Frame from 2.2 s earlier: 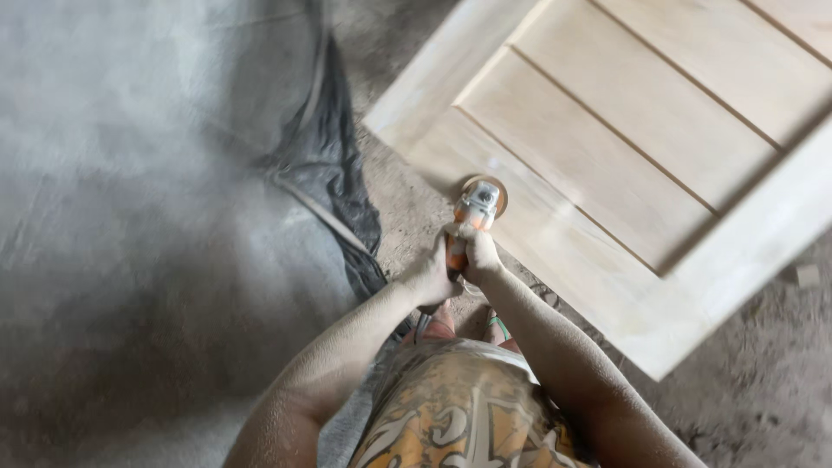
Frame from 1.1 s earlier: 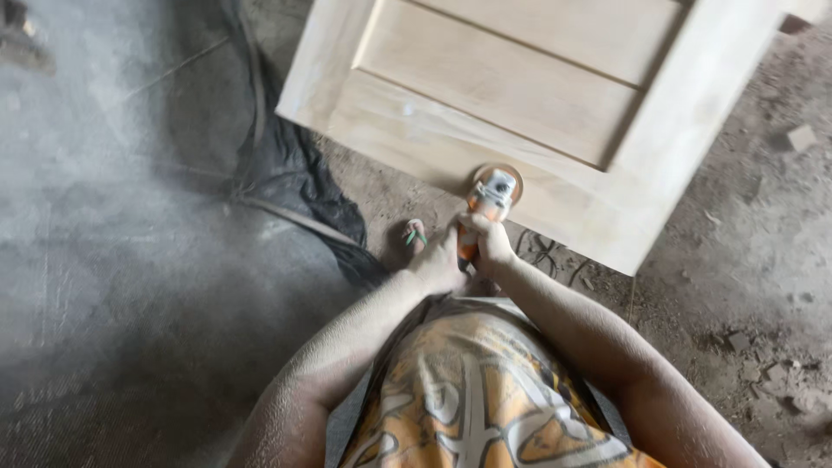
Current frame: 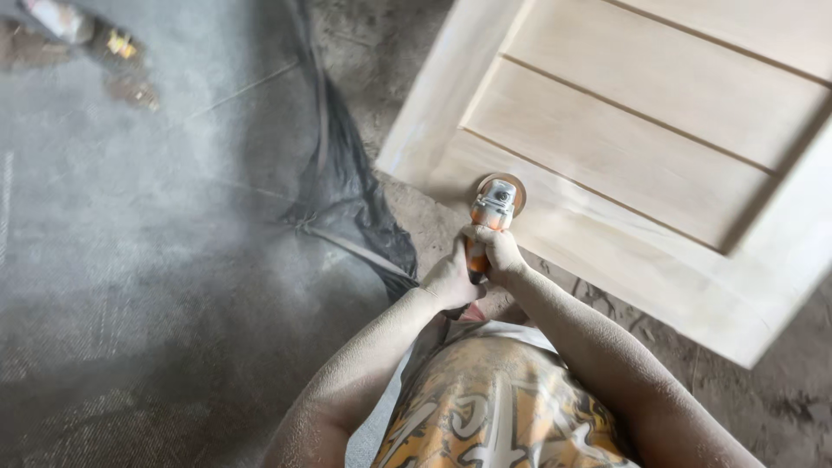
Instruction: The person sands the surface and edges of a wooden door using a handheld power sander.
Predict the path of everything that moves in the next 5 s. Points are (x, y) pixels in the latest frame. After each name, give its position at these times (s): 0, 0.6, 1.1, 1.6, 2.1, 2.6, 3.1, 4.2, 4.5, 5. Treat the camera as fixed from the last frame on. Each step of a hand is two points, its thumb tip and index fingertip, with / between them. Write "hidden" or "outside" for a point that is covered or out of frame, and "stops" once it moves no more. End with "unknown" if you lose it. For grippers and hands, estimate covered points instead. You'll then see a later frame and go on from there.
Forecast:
orange and silver power sander: (490, 217) (717, 320) (608, 244) (437, 155) (523, 196) (702, 283) (643, 258) (531, 199) (617, 247) (736, 316)
left hand: (480, 288)/(456, 225) (648, 373)/(654, 319) (568, 308)/(563, 249) (437, 230)/(409, 177) (506, 268)/(487, 207) (648, 340)/(646, 289) (598, 317)/(596, 263) (519, 274)/(497, 216) (591, 320)/(577, 257) (665, 373)/(674, 335)
right hand: (471, 230)/(470, 227) (695, 317)/(680, 310) (584, 246)/(576, 241) (418, 168)/(419, 168) (502, 205)/(498, 203) (686, 284)/(670, 277) (621, 259)/(610, 254) (512, 209)/(507, 206) (597, 253)/(588, 249) (721, 322)/(702, 318)

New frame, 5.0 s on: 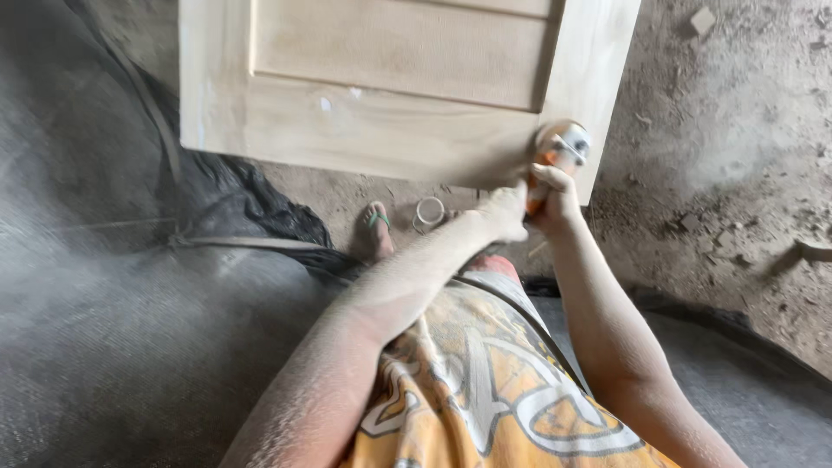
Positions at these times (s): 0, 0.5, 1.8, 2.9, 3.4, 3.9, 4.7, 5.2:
orange and silver power sander: (553, 161) (318, 132) (555, 193) (277, 182) (476, 217) (486, 197) (266, 155) (482, 177)
left hand: (521, 234)/(520, 199) (339, 206)/(296, 158) (518, 260)/(513, 211) (299, 251)/(252, 203) (455, 287)/(442, 240) (453, 266)/(449, 224) (291, 227)/(252, 181) (463, 255)/(449, 205)
right hand: (539, 171)/(528, 175) (301, 152)/(301, 151) (537, 198)/(527, 194) (258, 200)/(262, 194) (455, 227)/(453, 223) (465, 205)/(461, 202) (255, 175)/(257, 173) (460, 188)/(458, 185)

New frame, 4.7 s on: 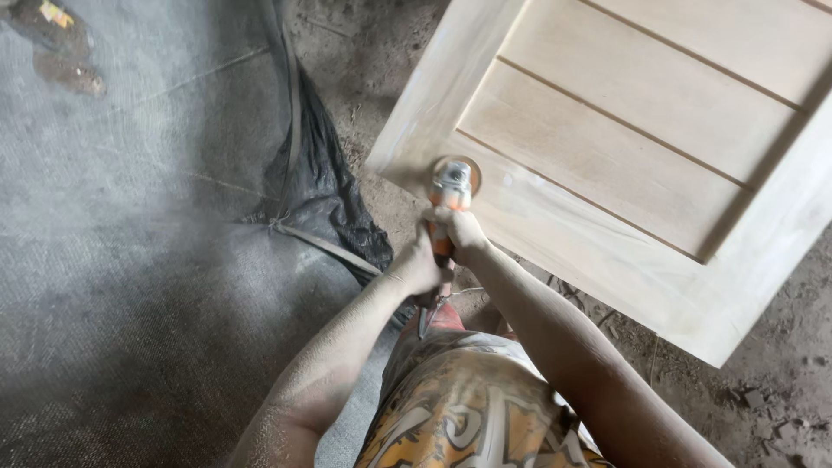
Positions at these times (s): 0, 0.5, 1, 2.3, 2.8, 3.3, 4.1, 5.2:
orange and silver power sander: (447, 200) (633, 296) (668, 343) (581, 268) (532, 227) (417, 153) (716, 311) (371, 156)
left hand: (444, 272)/(421, 216) (590, 361)/(584, 305) (600, 383)/(620, 328) (549, 333)/(543, 274) (501, 291)/(499, 232) (412, 227)/(385, 171) (658, 364)/(666, 305) (372, 211)/(352, 161)
right hand: (431, 214)/(428, 211) (612, 299)/(605, 293) (652, 338)/(638, 330) (560, 268)/(555, 263) (511, 229)/(504, 230) (398, 167)/(395, 165) (700, 311)/(679, 301) (353, 167)/(354, 155)

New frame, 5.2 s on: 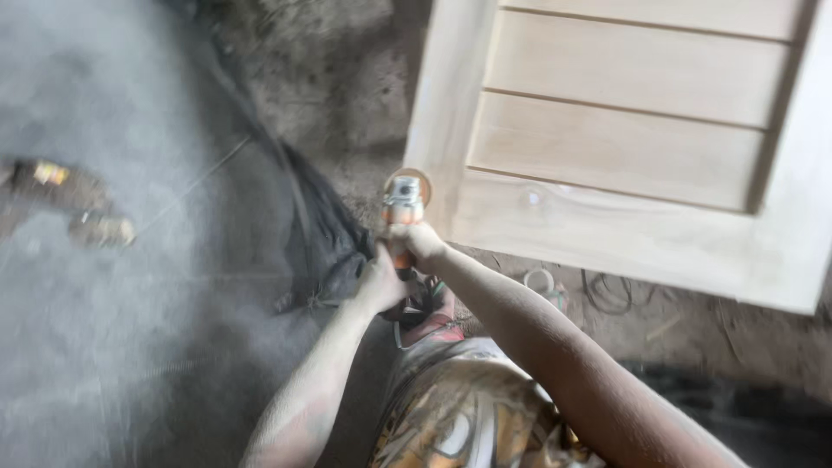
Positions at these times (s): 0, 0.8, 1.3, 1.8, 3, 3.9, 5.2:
orange and silver power sander: (403, 214) (751, 287) outside (810, 269) (815, 132) (765, 240) (779, 250)
left hand: (421, 265)/(386, 225) (684, 325)/(694, 276) (766, 239)/(757, 206) (755, 307)/(745, 273) (746, 172)/(757, 122) (694, 265)/(711, 224) (705, 275)/(721, 236)
right hand: (389, 230)/(385, 218) (732, 282)/(718, 276) (820, 182)/(802, 180) (784, 265)/(772, 258) (799, 115)/(785, 116) (741, 231)/(728, 227) (752, 243)/(737, 236)

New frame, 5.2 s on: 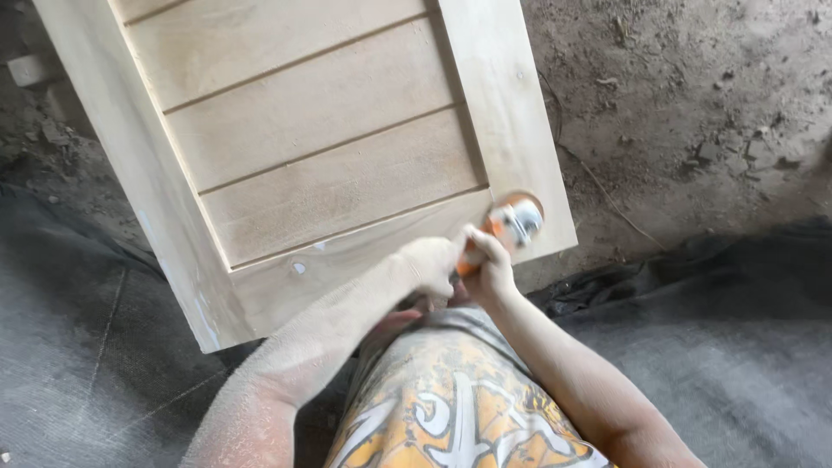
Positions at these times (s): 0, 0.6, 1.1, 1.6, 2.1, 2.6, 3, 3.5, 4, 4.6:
orange and silver power sander: (502, 230) (483, 107) (495, 110) (544, 389) (603, 393) (621, 219) (571, 204) (561, 192) (569, 207) (556, 163)
left hand: (446, 289)/(456, 238) (441, 183)/(438, 142) (457, 184)/(454, 137) (495, 424)/(524, 370) (538, 423)/(525, 377) (370, 243)/(338, 234) (367, 255)/(334, 249) stops
right hand: (477, 235)/(469, 231) (458, 118)/(451, 118) (472, 117)/(469, 116) (546, 375)/(537, 361) (599, 393)/(602, 375) (618, 262)/(616, 235) (573, 221)/(582, 206) (567, 212)/(567, 196) (567, 236)/(574, 217) (571, 185)/(566, 167)

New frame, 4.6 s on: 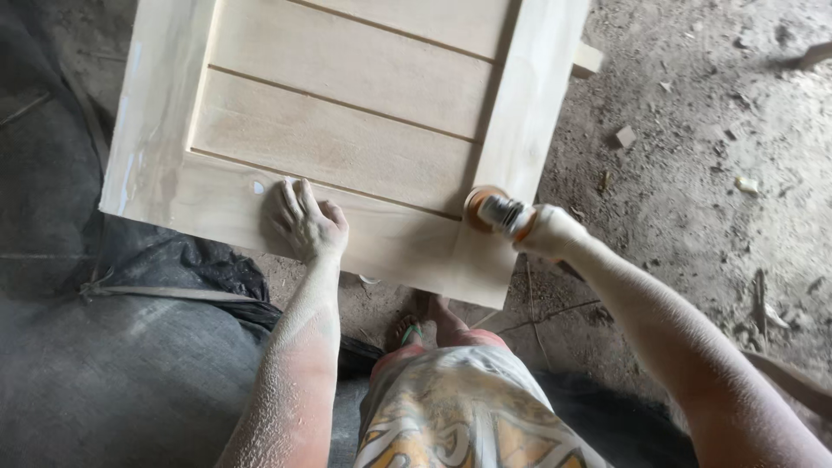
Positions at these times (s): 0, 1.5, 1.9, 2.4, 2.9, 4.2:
orange and silver power sander: (519, 224) (522, 264) (536, 247) (606, 35) (623, 6) outside
right hand: (521, 246)/(524, 232) (509, 296)/(515, 278) (523, 267)/(530, 249) (582, 47)/(586, 38) (581, 11)/outside outside

